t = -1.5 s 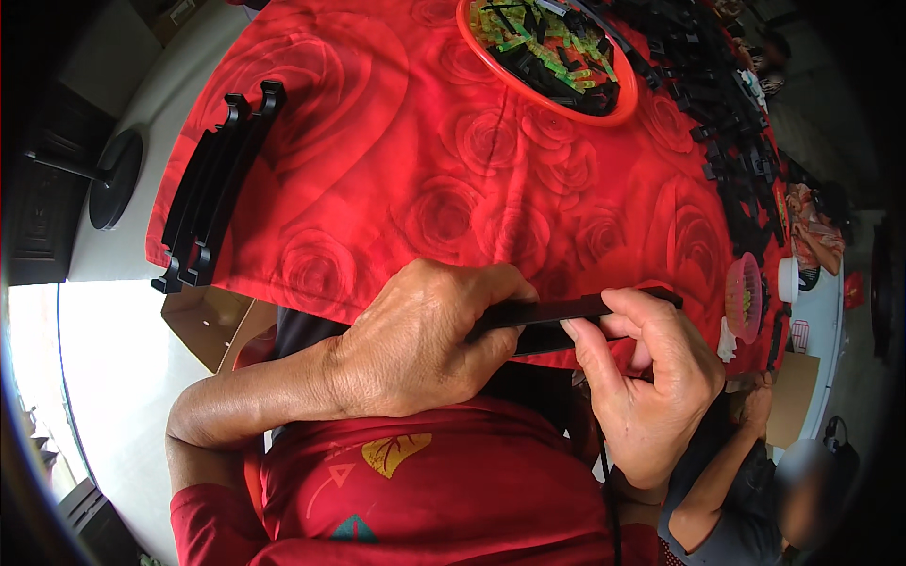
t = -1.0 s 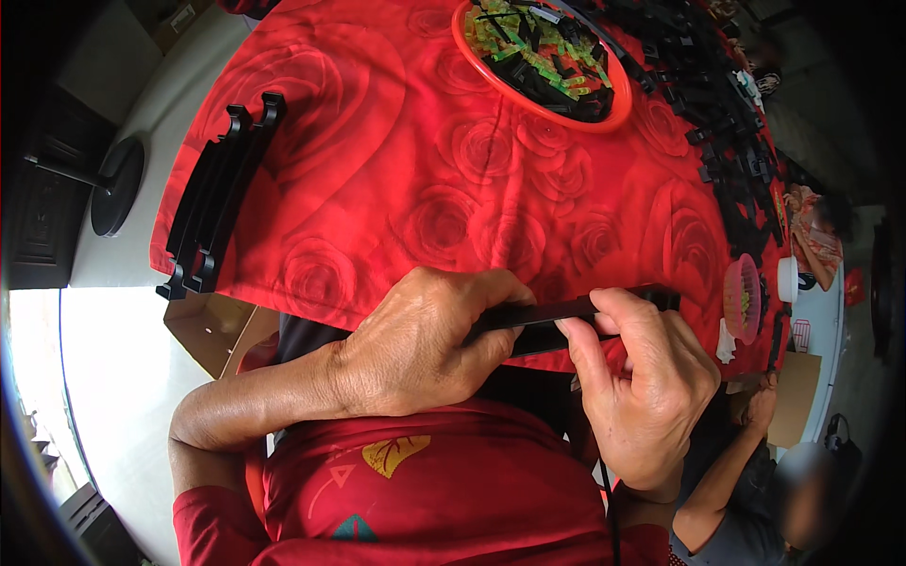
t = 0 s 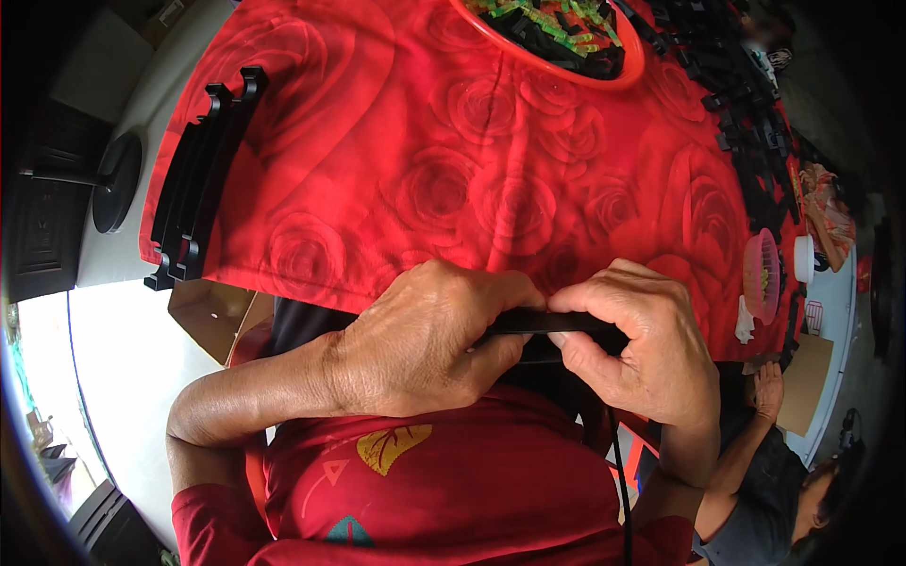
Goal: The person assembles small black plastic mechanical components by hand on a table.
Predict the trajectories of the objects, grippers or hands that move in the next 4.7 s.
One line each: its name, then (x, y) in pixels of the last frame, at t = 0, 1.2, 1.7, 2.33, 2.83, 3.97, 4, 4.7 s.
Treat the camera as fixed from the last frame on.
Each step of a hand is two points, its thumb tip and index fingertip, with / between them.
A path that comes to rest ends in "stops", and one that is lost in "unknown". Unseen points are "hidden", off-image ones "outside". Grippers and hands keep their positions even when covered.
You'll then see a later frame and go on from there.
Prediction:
long black plastic handle assembly: (524, 330) (517, 351) (517, 348) (510, 334) (507, 330) (506, 290) (506, 289) (492, 279)
left hand: (503, 341)/(534, 313) (489, 363)/(503, 340) (490, 359)/(504, 337) (475, 343)/(486, 315) (483, 340)/(492, 320) (493, 305)/(498, 279) (498, 301)/(501, 273) (467, 301)/(485, 286)
right hand: (565, 341)/(559, 311) (560, 361)/(546, 334) (534, 358)/(551, 335) (550, 346)/(546, 326) (542, 338)/(548, 321) (541, 308)/(535, 291) (540, 303)/(535, 287) (552, 295)/(534, 282)

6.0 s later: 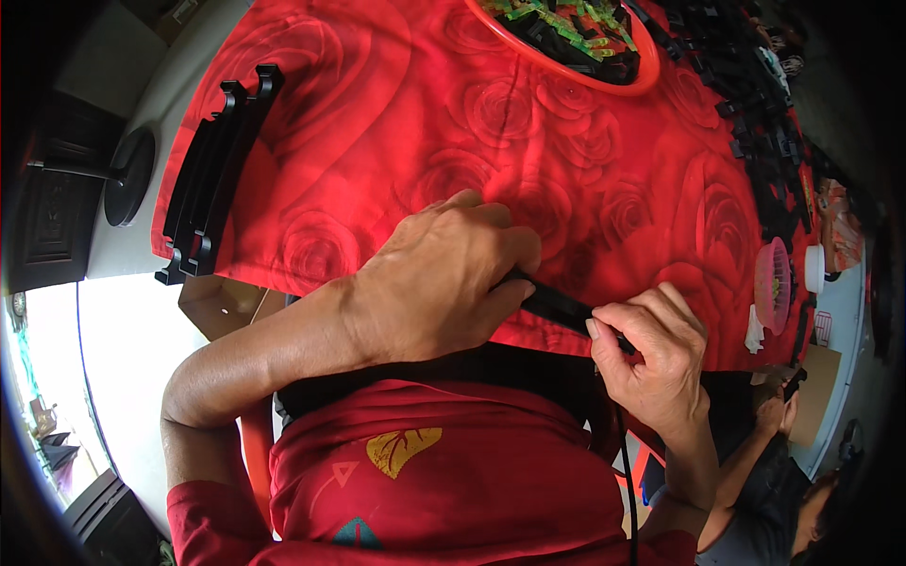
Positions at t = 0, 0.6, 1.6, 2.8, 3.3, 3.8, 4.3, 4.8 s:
long black plastic handle assembly: (527, 293) (527, 313) (527, 321) (556, 296) (556, 294) stops
left hand: (517, 287)/(518, 265) (506, 305)/(503, 285) (509, 316)/(508, 298) (508, 336)/(560, 292) (507, 336)/(562, 293) (512, 339)/(557, 294) (511, 330)/(552, 290) (515, 332)/(543, 299)
right hand: (599, 320)/(602, 311) (582, 319)/(584, 317) (577, 316)/(580, 329) (585, 280)/(578, 291) (588, 282)/(581, 289) (588, 288)/(577, 291) (602, 275)/(601, 241) (594, 275)/(592, 255)

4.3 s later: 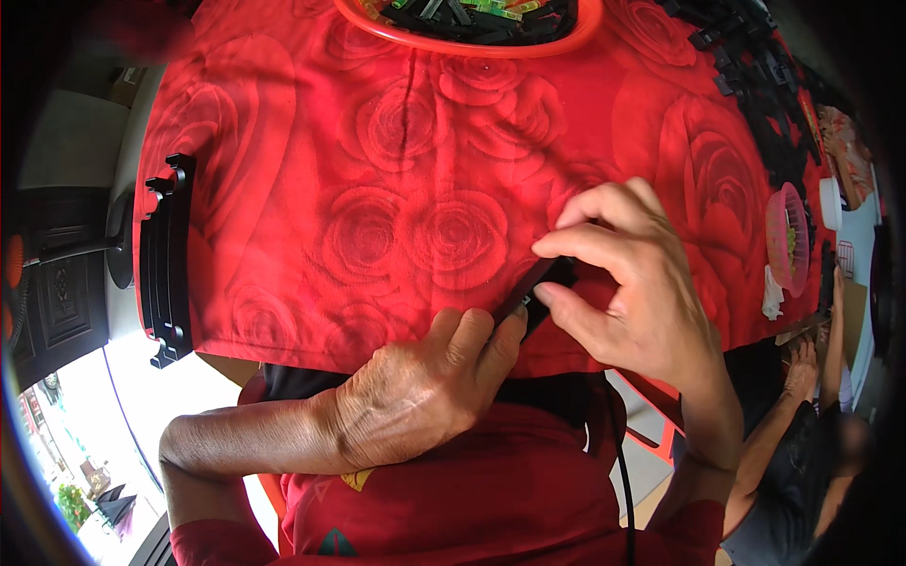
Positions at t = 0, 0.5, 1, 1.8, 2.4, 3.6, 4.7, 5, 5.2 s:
long black plastic handle assembly: (515, 307) (513, 309) (512, 311) (512, 314) (515, 315) (504, 334) (495, 370) (504, 383) (506, 381)
left hand: (466, 360)/(504, 311) (472, 361)/(497, 322) (474, 363)/(500, 330) (465, 368)/(506, 323) (459, 371)/(499, 332) (494, 351)/(490, 300) (495, 376)/(506, 353) (503, 391)/(508, 374) (504, 392)/(507, 377)
right hand: (563, 284)/(552, 248) (554, 284)/(546, 264) (551, 288)/(542, 279) (548, 297)/(538, 291) (548, 300)/(536, 297) (557, 307)/(532, 297) (542, 386)/(528, 362) (550, 411)/(536, 380) (550, 413)/(538, 379)

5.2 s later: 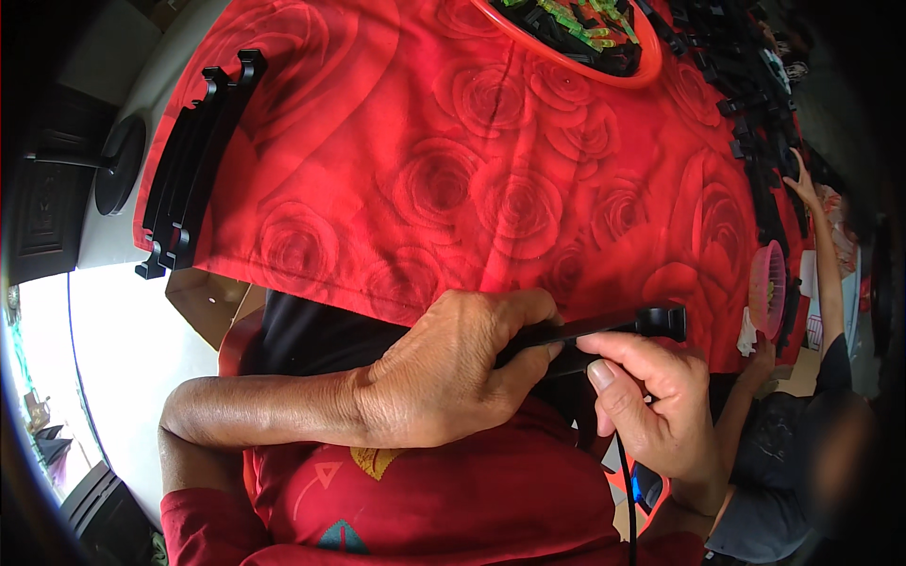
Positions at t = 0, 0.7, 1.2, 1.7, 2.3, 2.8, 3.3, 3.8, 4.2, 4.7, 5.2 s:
long black plastic handle assembly: (545, 347) (547, 352) (546, 345) (541, 346) (530, 345) (531, 336) (525, 326) (523, 320) (523, 314) (531, 280) (538, 273)
left hand: (542, 358)/(541, 347) (543, 359)/(545, 351) (533, 355)/(542, 344) (530, 359)/(535, 349) (521, 358)/(518, 343) (516, 351)/(518, 333) (510, 338)/(498, 314) (518, 333)/(512, 314) (521, 327)/(519, 307) (506, 320)/(535, 290) (498, 312)/(544, 282)
right hand: (588, 377)/(576, 347) (584, 386)/(579, 353) (591, 348)/(593, 310) (582, 353)/(580, 346) (567, 349)/(561, 340) (572, 345)/(558, 326) (571, 344)/(549, 322) (562, 339)/(548, 317) (569, 329)/(554, 309) (576, 298)/(567, 279) (562, 313)/(571, 292)

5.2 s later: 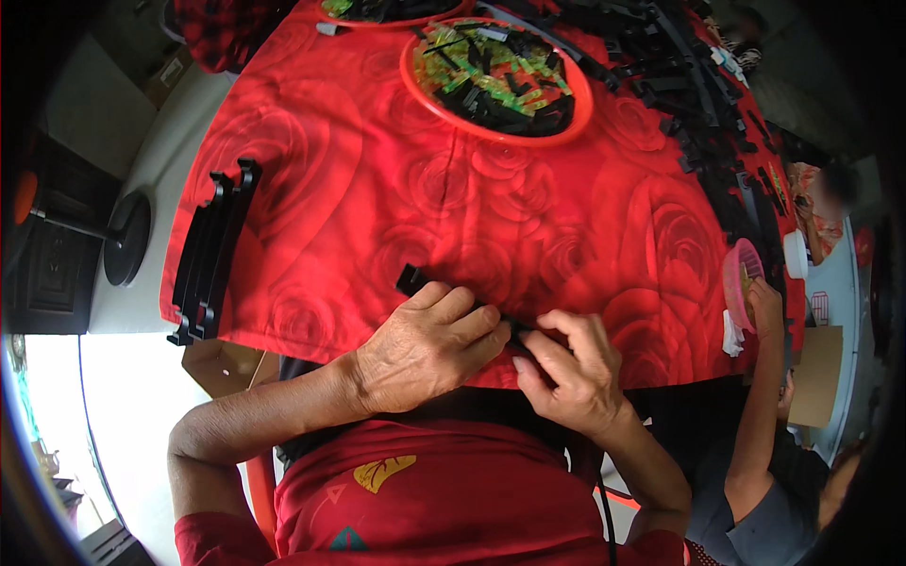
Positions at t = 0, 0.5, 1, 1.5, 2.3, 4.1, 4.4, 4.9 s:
long black plastic handle assembly: (498, 323) (501, 325) (499, 325) (492, 330) (489, 327) (494, 338) stops
left hand: (469, 359)/(503, 329) (473, 366)/(508, 335) (480, 366)/(506, 338) (476, 376)/(502, 341) (473, 370)/(498, 343) (472, 367)/(504, 341) (463, 369)/(492, 342) (467, 376)/(487, 355)
right hand: (527, 353)/(528, 333) (520, 350)/(521, 336) (526, 354)/(524, 336) (527, 359)/(527, 344) (526, 360)/(524, 342) (527, 367)/(530, 354) (526, 370)/(515, 345) (521, 375)/(511, 347)

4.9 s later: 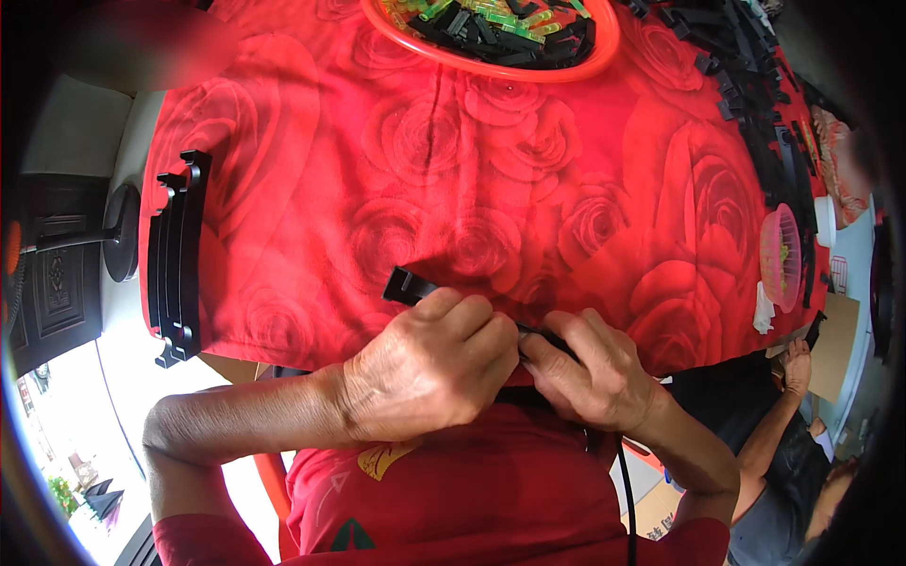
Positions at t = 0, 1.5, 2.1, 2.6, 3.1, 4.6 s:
long black plastic handle assembly: (504, 325) (475, 351) (456, 297) (460, 282) (456, 276) (456, 294)
left hand: (473, 369)/(497, 346) (453, 352)/(454, 325) (445, 326)/(433, 292) (459, 290)/(438, 280) (453, 285)/(444, 269) (447, 308)/(440, 287)
right hand: (537, 359)/(526, 333) (528, 347)/(538, 331) (511, 339)/(528, 324) (481, 337)/(482, 311) (484, 330)/(481, 310) (497, 332)/(490, 317)

